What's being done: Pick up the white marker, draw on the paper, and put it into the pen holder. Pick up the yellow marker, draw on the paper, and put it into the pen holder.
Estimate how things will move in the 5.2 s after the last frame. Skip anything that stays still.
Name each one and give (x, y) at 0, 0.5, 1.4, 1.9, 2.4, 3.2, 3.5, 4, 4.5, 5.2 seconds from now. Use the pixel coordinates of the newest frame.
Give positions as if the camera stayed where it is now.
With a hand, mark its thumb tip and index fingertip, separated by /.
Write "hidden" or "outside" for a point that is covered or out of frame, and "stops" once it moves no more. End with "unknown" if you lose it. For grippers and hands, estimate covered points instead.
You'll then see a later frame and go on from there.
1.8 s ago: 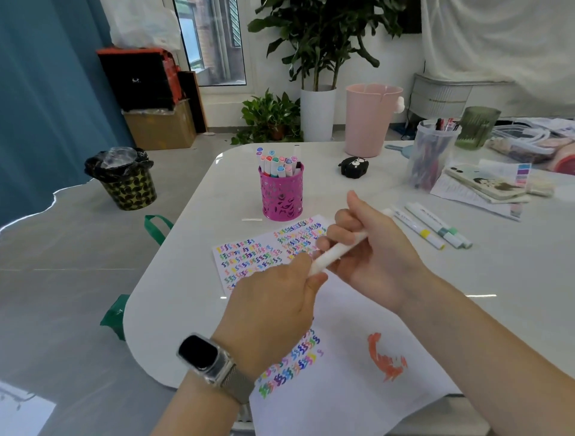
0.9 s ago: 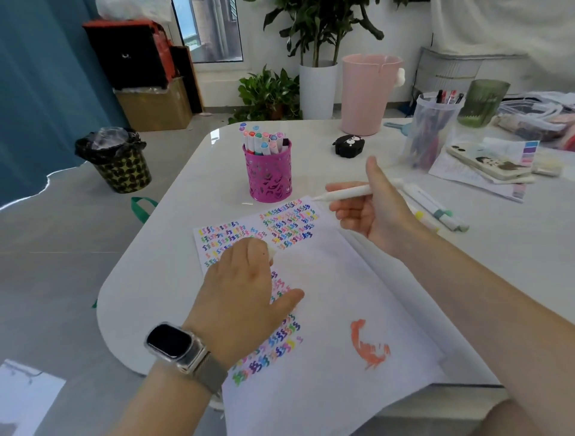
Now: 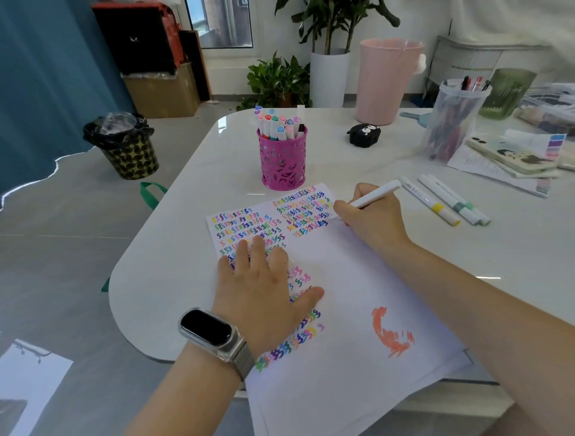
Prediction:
white marker: (368, 198) (408, 181) (397, 194) (371, 210) (358, 221) (332, 109) (276, 126) hidden hidden hidden
yellow marker: (429, 200) (429, 200) (429, 200) (429, 200) (429, 200) hidden hidden (417, 193) (366, 199) (338, 223)
left hand: (315, 288)/(276, 254) (279, 241)/(281, 249) (315, 222)/(307, 219) (315, 234)/(319, 263) (313, 242)/(314, 271) (280, 253)/(263, 222) (282, 283)/(259, 244) (278, 264)/(256, 248) (288, 239)/(276, 229) (315, 249)/(302, 262)
right hand: (340, 205)/(357, 211) (363, 167)/(374, 186) (351, 182)/(356, 202) (307, 206)/(355, 226) (300, 217)/(344, 238) (317, 107)/(357, 46) (279, 114)/(269, 97) (416, 223)/(429, 210) (378, 212)/(372, 220) (303, 219)/(327, 232)

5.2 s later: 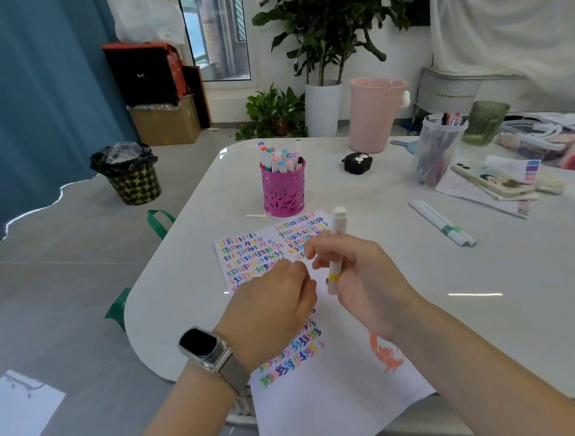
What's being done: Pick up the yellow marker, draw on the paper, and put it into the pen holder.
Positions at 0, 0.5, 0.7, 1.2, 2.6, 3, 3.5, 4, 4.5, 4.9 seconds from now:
yellow marker: (336, 251) (360, 252) (372, 248) (416, 195) (361, 229) (365, 228) (405, 203) (369, 230) (350, 246) (345, 254)
left hand: (317, 273)/(305, 286) (340, 279)/(321, 303) (357, 267)/(334, 300) (318, 257)/(281, 297) (317, 310)/(283, 292) (316, 312)/(282, 294) (291, 263)/(287, 284) (307, 261)/(304, 264) (310, 270)/(315, 283) (304, 285)/(308, 305)
right hand: (305, 248)/(327, 259) (353, 197)/(374, 245) (368, 189)/(398, 226) (414, 172)/(442, 188) (330, 229)/(349, 241) (337, 234)/(356, 240) (366, 183)/(364, 193) (334, 222)/(336, 236) (312, 240)/(344, 255) (302, 256)/(338, 265)

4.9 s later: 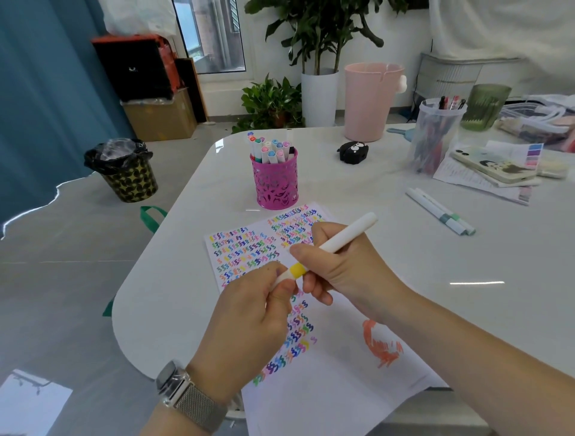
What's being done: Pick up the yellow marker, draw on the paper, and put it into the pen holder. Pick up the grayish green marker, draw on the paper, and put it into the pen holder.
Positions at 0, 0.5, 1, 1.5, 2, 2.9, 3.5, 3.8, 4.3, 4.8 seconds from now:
yellow marker: (330, 246) (297, 210) (293, 260) (307, 243) (295, 118) (271, 156) stops
grayish green marker: (437, 211) (437, 211) (437, 211) (437, 211) (431, 209) (424, 206) (361, 205) (340, 238) (417, 180) (365, 216)
left hand: (292, 280)/(297, 300) (279, 230)/(294, 235) (265, 253)/(278, 253) (279, 243)/(277, 205) (247, 266)/(243, 256) (253, 280)/(243, 276) (280, 246)/(273, 218) (318, 259)/(313, 282) (286, 272)/(280, 294) (304, 315)/(264, 262)
right hand: (291, 250)/(328, 258) (311, 196)/(340, 159) (269, 264)/(284, 265) (282, 240)/(294, 261) (287, 107)/(288, 78) (404, 234)/(422, 236) (345, 209)/(349, 218) (332, 189)/(347, 237) (432, 171)/(413, 179) (337, 216)/(355, 227)

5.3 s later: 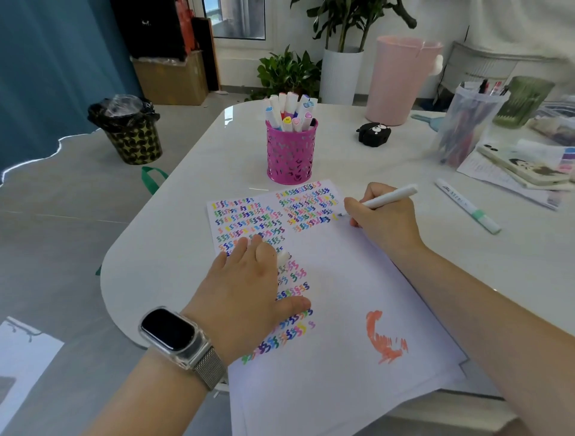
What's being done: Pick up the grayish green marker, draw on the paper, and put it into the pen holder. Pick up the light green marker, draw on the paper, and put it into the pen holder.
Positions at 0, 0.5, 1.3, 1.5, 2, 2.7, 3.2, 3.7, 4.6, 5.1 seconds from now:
grayish green marker: (379, 200) (425, 175) (373, 207) (366, 217) (299, 190) (287, 94) hidden hidden hidden hidden
light green marker: (467, 206) (467, 206) (467, 206) (467, 206) (467, 206) (467, 206) (467, 206) (406, 200) (370, 167) (319, 201)
white paper with colorful scribbles: (321, 293) (321, 293) (321, 293) (321, 293) (321, 293) (321, 293) (321, 293) (321, 293) (291, 300) (292, 299)
left hand: (310, 297)/(271, 239) (297, 246)/(277, 257) (312, 225)/(312, 240) (307, 231)/(313, 267) (266, 204)/(275, 244) (270, 262)/(257, 243) (269, 264)/(256, 243) (281, 267)/(267, 226) (374, 192)/(356, 241) (356, 245)/(332, 267)
right hand: (349, 203)/(365, 214) (381, 157)/(386, 168) (324, 197)/(347, 220) (306, 211)/(341, 232) (340, 191)/(350, 118) (291, 87)/(286, 82) (413, 198)/(429, 167) (410, 198)/(423, 202) (371, 129)/(412, 163) (332, 157)/(361, 196)

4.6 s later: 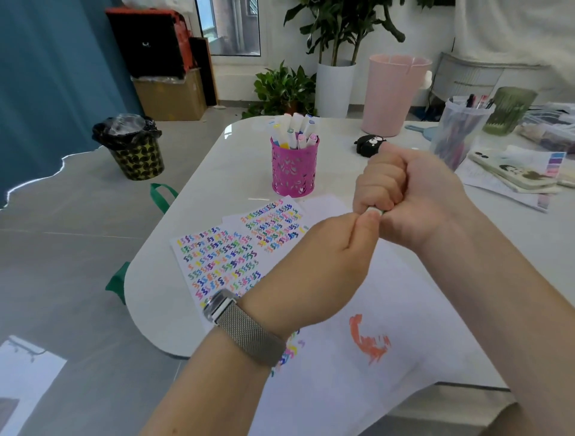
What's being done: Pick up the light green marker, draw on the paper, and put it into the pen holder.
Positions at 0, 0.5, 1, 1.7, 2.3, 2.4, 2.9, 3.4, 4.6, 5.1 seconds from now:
light green marker: (384, 200) (342, 227) (474, 187) (417, 195) (365, 203) (365, 203) (417, 189) (455, 231) (427, 229) (353, 226)
white paper with colorful scribbles: (305, 306) (306, 305) (306, 305) (321, 303) stops
left hand: (377, 205)/(364, 250) (363, 253)/(342, 273) (320, 275)/(321, 322) (332, 306)/(283, 242) (330, 307)/(284, 249) (329, 307)/(283, 250) (330, 284)/(293, 269) (318, 246)/(306, 245) (334, 258)/(347, 280) (294, 220)/(300, 230)
right hand: (371, 148)/(409, 178) (337, 174)/(366, 209) (484, 145)/(506, 169) (354, 194)/(373, 210) (334, 210)/(349, 217) (332, 214)/(349, 219) (366, 174)/(379, 191) (354, 215)/(356, 228) (318, 227)/(351, 253) (295, 250)/(303, 181)

